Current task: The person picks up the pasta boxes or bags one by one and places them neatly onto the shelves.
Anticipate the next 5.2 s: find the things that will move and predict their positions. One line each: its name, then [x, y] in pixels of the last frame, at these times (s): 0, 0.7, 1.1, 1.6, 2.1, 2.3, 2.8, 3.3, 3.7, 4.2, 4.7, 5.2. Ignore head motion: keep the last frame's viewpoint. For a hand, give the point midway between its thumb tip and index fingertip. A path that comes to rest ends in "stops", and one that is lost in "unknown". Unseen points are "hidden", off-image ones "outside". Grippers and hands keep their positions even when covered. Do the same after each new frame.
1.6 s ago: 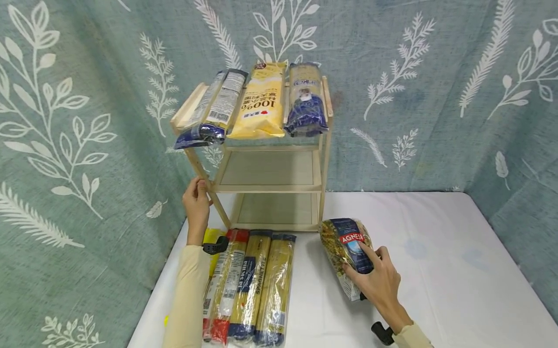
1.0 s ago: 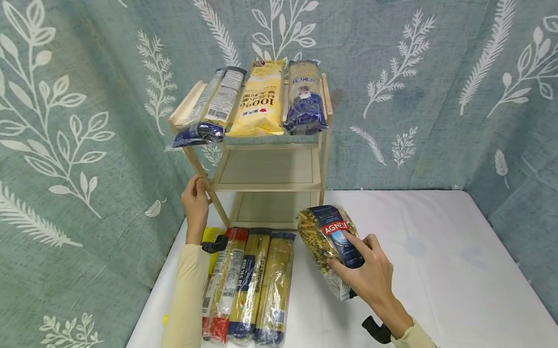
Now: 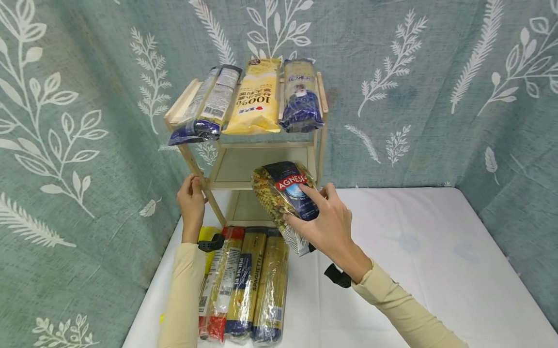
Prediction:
Agnesi short pasta bag: [288, 201] [272, 156] [283, 148] [290, 151] [289, 154] stops
bright yellow and clear spaghetti pack: [208, 235] [208, 235] [208, 235] [208, 235] [208, 235] [208, 235] [208, 235] [208, 235] [201, 269] [203, 268] [203, 265] [196, 251]
left hand: [190, 175] [190, 175] [191, 176] [190, 176] [190, 176] [190, 176] [198, 210] [188, 259] [186, 289] [187, 286] [181, 282] [169, 277]
right hand: [282, 199] [262, 150] [274, 141] [272, 142] [271, 151] [274, 160] [308, 153] stops

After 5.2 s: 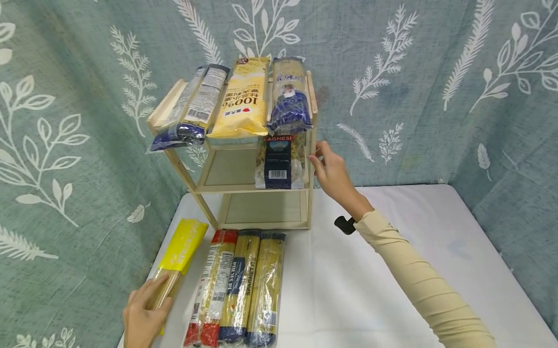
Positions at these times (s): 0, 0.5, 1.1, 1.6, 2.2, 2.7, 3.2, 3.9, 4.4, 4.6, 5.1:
bright yellow and clear spaghetti pack: [172, 271] [171, 265] [178, 245] [198, 212] [219, 183] [224, 167] [230, 163] stops
left hand: [159, 285] [154, 279] [159, 260] [179, 228] [203, 193] [215, 172] [221, 167] [222, 177] [206, 181] [200, 188] [192, 216]

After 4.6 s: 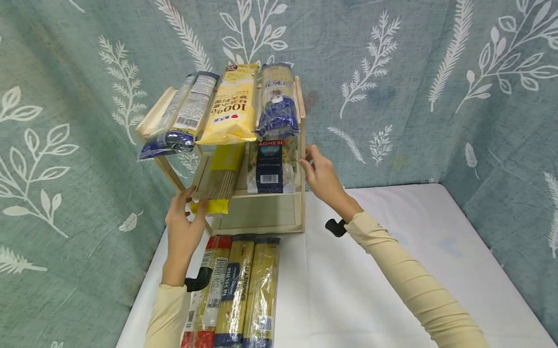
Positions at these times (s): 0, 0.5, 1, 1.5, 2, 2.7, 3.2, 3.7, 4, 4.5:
red-ended spaghetti pack: [208, 292] [208, 292] [208, 292] [208, 292] [208, 292] [209, 293] [208, 293] [208, 291] [206, 289] [204, 275]
left hand: [191, 194] [184, 222] [182, 250] [187, 271] [194, 293] [202, 301] [202, 298] [197, 294] [193, 293] [191, 279]

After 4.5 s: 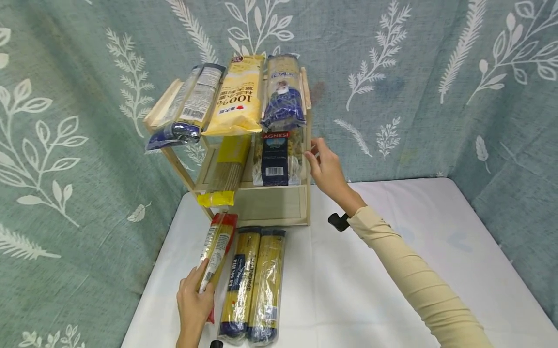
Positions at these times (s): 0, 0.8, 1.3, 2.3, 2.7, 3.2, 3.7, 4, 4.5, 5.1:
red-ended spaghetti pack: [210, 265] [216, 238] [222, 220] [233, 208] [234, 209] [235, 209] [234, 209] [234, 210] [232, 211] [229, 213]
left hand: [198, 269] [203, 240] [209, 223] [219, 211] [223, 216] [226, 219] [223, 226] [221, 232] [218, 247] [227, 265]

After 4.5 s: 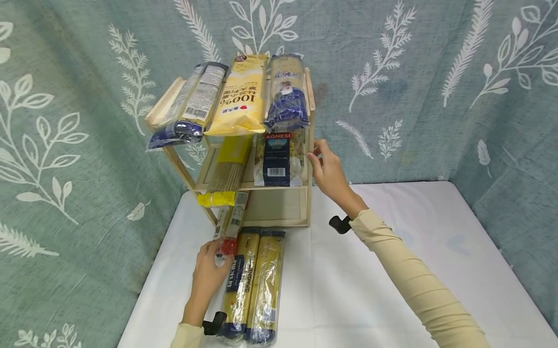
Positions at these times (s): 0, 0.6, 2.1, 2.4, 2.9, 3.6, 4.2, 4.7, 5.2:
spaghetti pack with navy label: [242, 281] [242, 281] [243, 278] [244, 275] [243, 252] [251, 219] [251, 209] [255, 210] [255, 210]
left hand: [218, 247] [226, 266] [234, 280] [235, 276] [235, 253] [245, 216] [248, 208] [253, 210] [251, 212]

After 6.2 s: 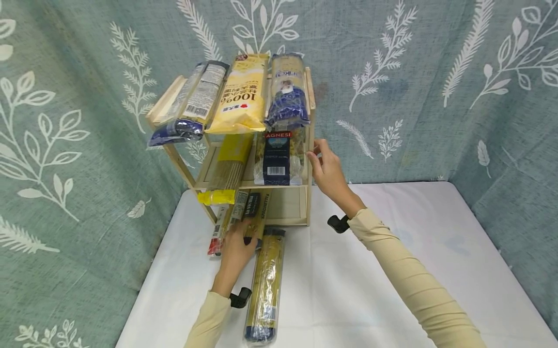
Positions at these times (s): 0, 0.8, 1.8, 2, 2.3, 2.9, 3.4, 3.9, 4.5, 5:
clear spaghetti pack with blue ends: [267, 282] [267, 282] [266, 279] [266, 279] [267, 279] [271, 277] [274, 261] [278, 245] [278, 220] [278, 209]
left hand: [245, 228] [251, 264] [258, 284] [258, 284] [258, 283] [262, 280] [264, 265] [270, 249] [272, 228] [275, 213]

